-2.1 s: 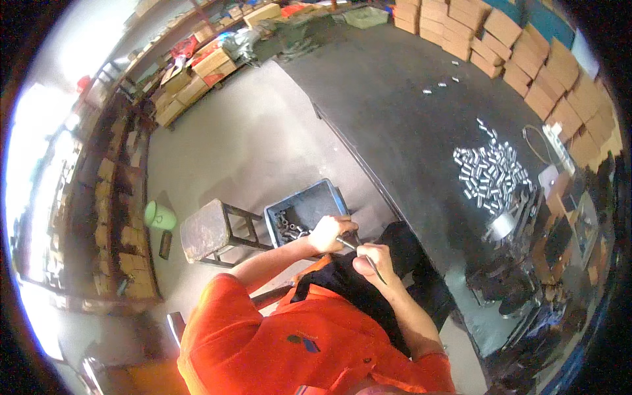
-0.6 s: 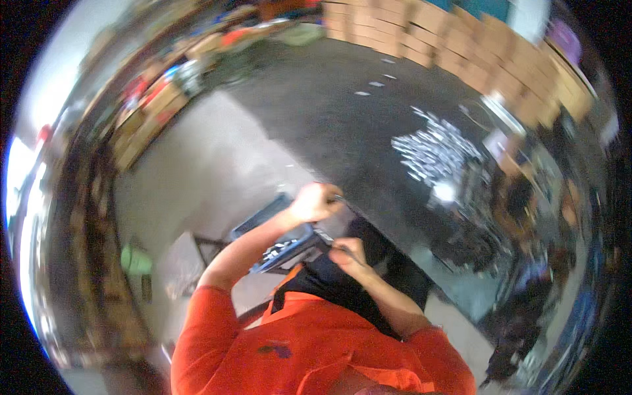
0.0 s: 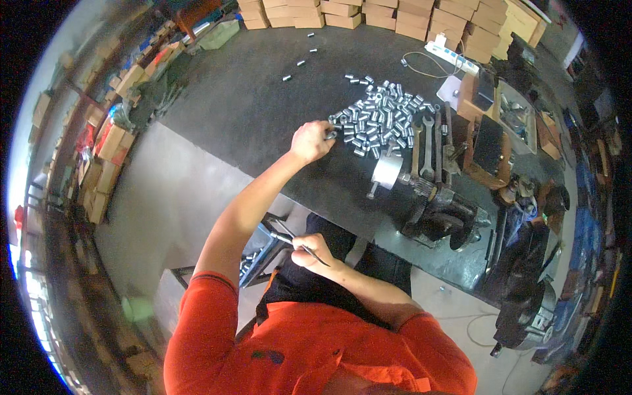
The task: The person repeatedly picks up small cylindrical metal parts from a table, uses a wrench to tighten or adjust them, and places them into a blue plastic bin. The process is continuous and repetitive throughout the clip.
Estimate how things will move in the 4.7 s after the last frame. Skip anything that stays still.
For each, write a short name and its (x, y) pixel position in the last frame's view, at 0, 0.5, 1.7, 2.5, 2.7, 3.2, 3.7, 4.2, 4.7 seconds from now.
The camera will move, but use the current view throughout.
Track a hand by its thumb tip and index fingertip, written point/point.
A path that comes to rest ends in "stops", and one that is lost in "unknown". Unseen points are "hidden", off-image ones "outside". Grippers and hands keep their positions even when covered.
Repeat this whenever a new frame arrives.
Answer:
thin metal wrench tool: (303, 247) (308, 246) (305, 247) (303, 253) (302, 255) (302, 252) (301, 251) (297, 259) (302, 248)
small cylindrical metal part: hidden hidden hidden (264, 242) (265, 244) (269, 242) (247, 230) (274, 241) (321, 151)
left hand: (333, 140)/(330, 130) (286, 160)/(286, 147) (238, 262)/(239, 258) (264, 248)/(265, 238) (265, 246)/(268, 245) (274, 246)/(275, 245) (254, 235)/(251, 225) (277, 247)/(278, 236) (326, 156)/(322, 147)
right hand: (297, 252)/(304, 255) (302, 253)/(310, 255) (297, 256)/(308, 254) (296, 260)/(306, 257) (293, 264)/(304, 260) (294, 261)/(304, 260) (296, 268)/(309, 261) (288, 268)/(296, 263) (297, 256)/(307, 256)

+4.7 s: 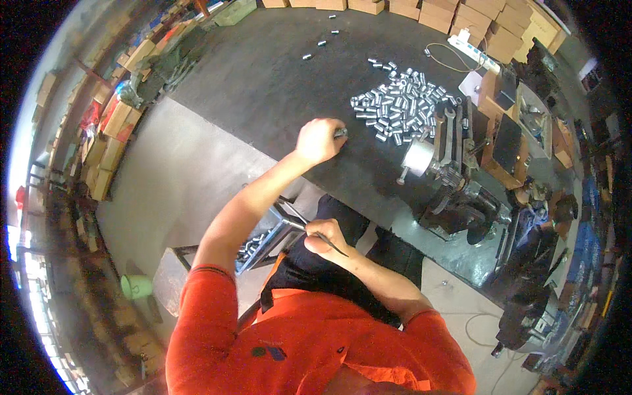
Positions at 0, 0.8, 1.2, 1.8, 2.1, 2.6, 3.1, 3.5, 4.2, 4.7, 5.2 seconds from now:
small cylindrical metal part: hidden hidden hidden (273, 221) (283, 225) (286, 223) (261, 208) (270, 213) (272, 188) (364, 106) hidden
left hand: (345, 138)/(341, 128) (237, 236)/(233, 233) (241, 239)/(239, 237) (266, 208)/(275, 219) (286, 219)/(285, 221) (287, 221)/(288, 221) (266, 212)/(265, 203) (273, 219)/(274, 208) (277, 193)/(278, 185) (364, 113)/(368, 98) (258, 186)/(260, 180)
right hand: (308, 239)/(318, 240) (314, 237)/(323, 238) (314, 238)/(322, 238) (309, 242)/(322, 239) (305, 246)/(315, 243) (306, 244)/(320, 241) (311, 244)/(324, 241) (307, 251)/(320, 247) (306, 253)/(321, 247) (306, 243)/(316, 244) (309, 244)/(320, 242)

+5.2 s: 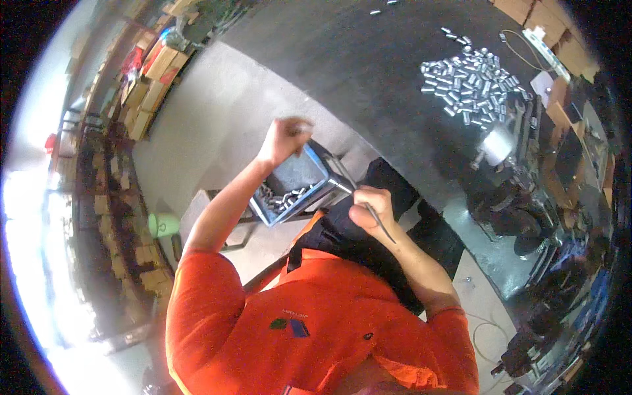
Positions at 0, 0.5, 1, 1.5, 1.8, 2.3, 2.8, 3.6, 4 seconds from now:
small cylindrical metal part: hidden hidden (283, 183) (313, 177) (323, 184) (319, 173) (309, 165) (317, 134) (434, 72)
left hand: (308, 137)/(311, 131) (289, 195)/(289, 192) (287, 187)/(284, 184) (305, 160)/(316, 180) (325, 174)/(326, 182) (325, 182)/(326, 174) (314, 171)/(315, 160) (328, 142)/(320, 135) (443, 83)/(436, 71)
right hand: (353, 209)/(365, 209) (352, 210)/(365, 210) (346, 212)/(360, 209) (349, 210)/(364, 210) (347, 213)/(360, 212) (354, 205)/(367, 208) (348, 221)/(366, 218) (351, 217)/(369, 214) (354, 204)/(364, 208)

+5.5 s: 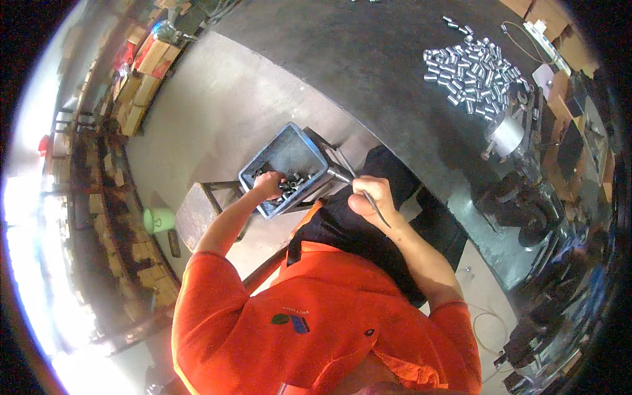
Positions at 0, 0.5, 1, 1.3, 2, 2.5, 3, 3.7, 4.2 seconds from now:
thin metal wrench tool: (362, 191) (361, 190) (360, 190) (362, 190) (360, 190) (366, 184) (359, 201) (359, 204) (361, 188)
small cylindrical metal part: hidden hidden (293, 160) (312, 162) (331, 173) (330, 169) (302, 152) (309, 140) hidden
left hand: (279, 190)/(282, 183) (291, 180)/(295, 172) (291, 165)/(293, 158) (314, 171)/(316, 158) (331, 175)/(333, 171) (334, 175)/(338, 172) (304, 157)/(310, 145) (318, 146)/(317, 135) (437, 54)/(432, 37)
right hand: (351, 198)/(365, 198) (351, 199)/(364, 197) (348, 200)/(363, 198) (350, 199)/(364, 198) (349, 199)/(360, 199) (351, 189)/(354, 195) (350, 215)/(366, 213) (345, 216)/(357, 210) (349, 196)/(362, 201)

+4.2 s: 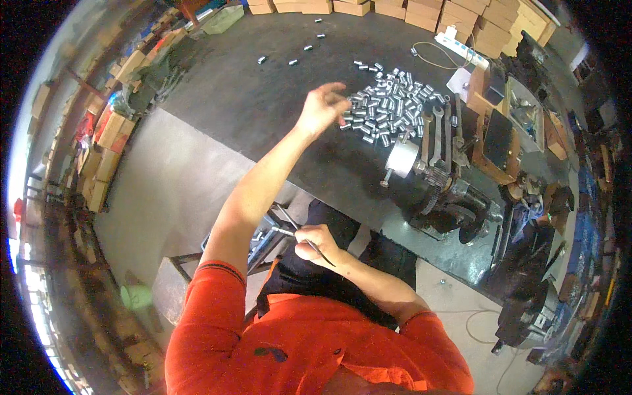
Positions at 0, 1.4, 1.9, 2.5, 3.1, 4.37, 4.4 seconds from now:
small cylindrical metal part: hidden (243, 227) (270, 223) (275, 226) (282, 223) (257, 197) (257, 190)
left hand: (349, 103)/(345, 87) (250, 233)/(246, 224) (273, 232)/(270, 218) (281, 234)/(281, 226) (282, 225)/(286, 225) (267, 204)/(267, 194) (262, 195)/(261, 188)

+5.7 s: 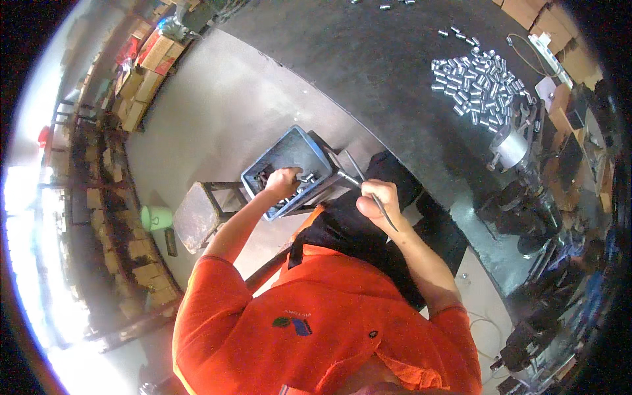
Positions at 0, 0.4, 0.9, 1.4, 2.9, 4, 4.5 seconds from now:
small cylindrical metal part: hidden (297, 177) (322, 173) (337, 180) (352, 104) hidden hidden
left hand: (297, 183)/(301, 172) (295, 179)/(297, 173) (309, 163)/(323, 168) (334, 175)/(337, 175) (357, 110)/(353, 100) (298, 183)/(302, 177) (312, 165)/(324, 167)

